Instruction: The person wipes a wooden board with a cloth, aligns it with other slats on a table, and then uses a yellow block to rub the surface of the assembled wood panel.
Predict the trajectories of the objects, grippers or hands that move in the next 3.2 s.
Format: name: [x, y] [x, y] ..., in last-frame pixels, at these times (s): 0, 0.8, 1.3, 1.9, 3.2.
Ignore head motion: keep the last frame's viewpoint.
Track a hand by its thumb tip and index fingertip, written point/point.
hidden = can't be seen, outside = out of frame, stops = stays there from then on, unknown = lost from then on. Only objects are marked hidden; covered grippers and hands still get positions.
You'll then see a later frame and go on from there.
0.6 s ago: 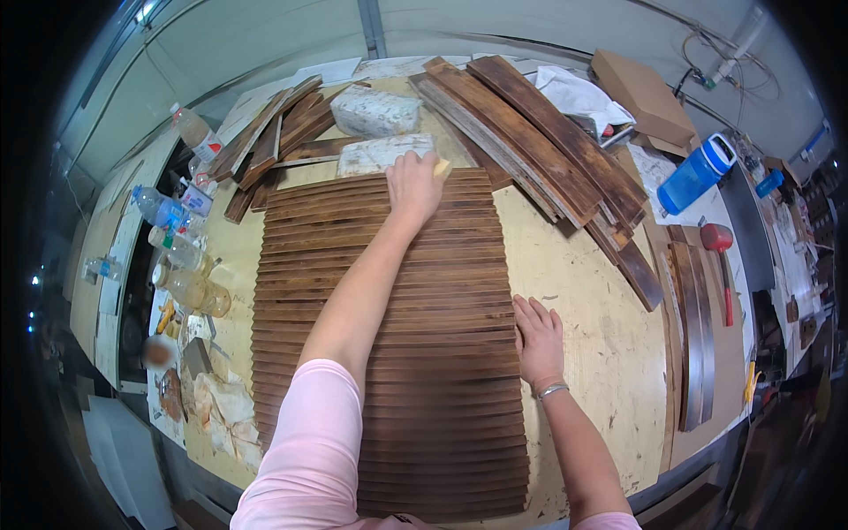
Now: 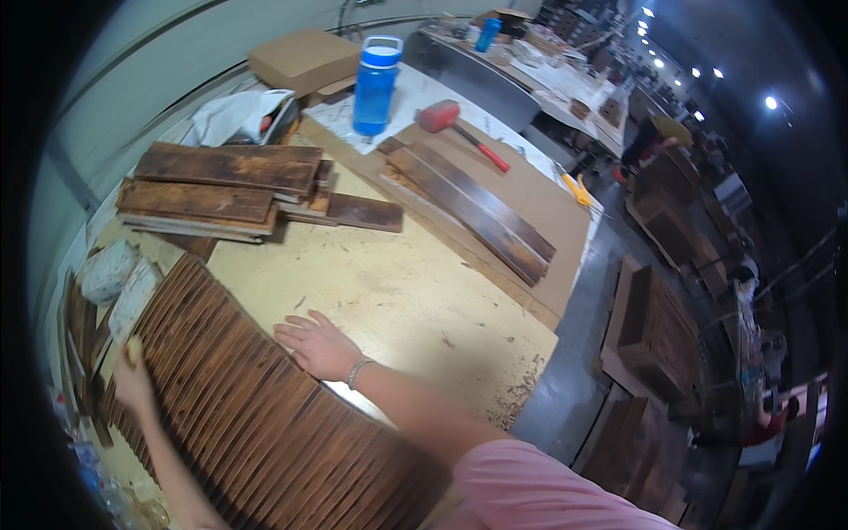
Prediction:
small yellow block: [134, 350] [116, 416] [111, 436] [128, 417] [227, 277]
left hand: [134, 354]/[122, 346] [119, 413]/[111, 414] [115, 427]/[108, 430] [132, 421]/[122, 422] [228, 283]/[215, 272]
right hand: [297, 354]/[279, 332] [310, 343]/[289, 326] [314, 338]/[292, 322] stops

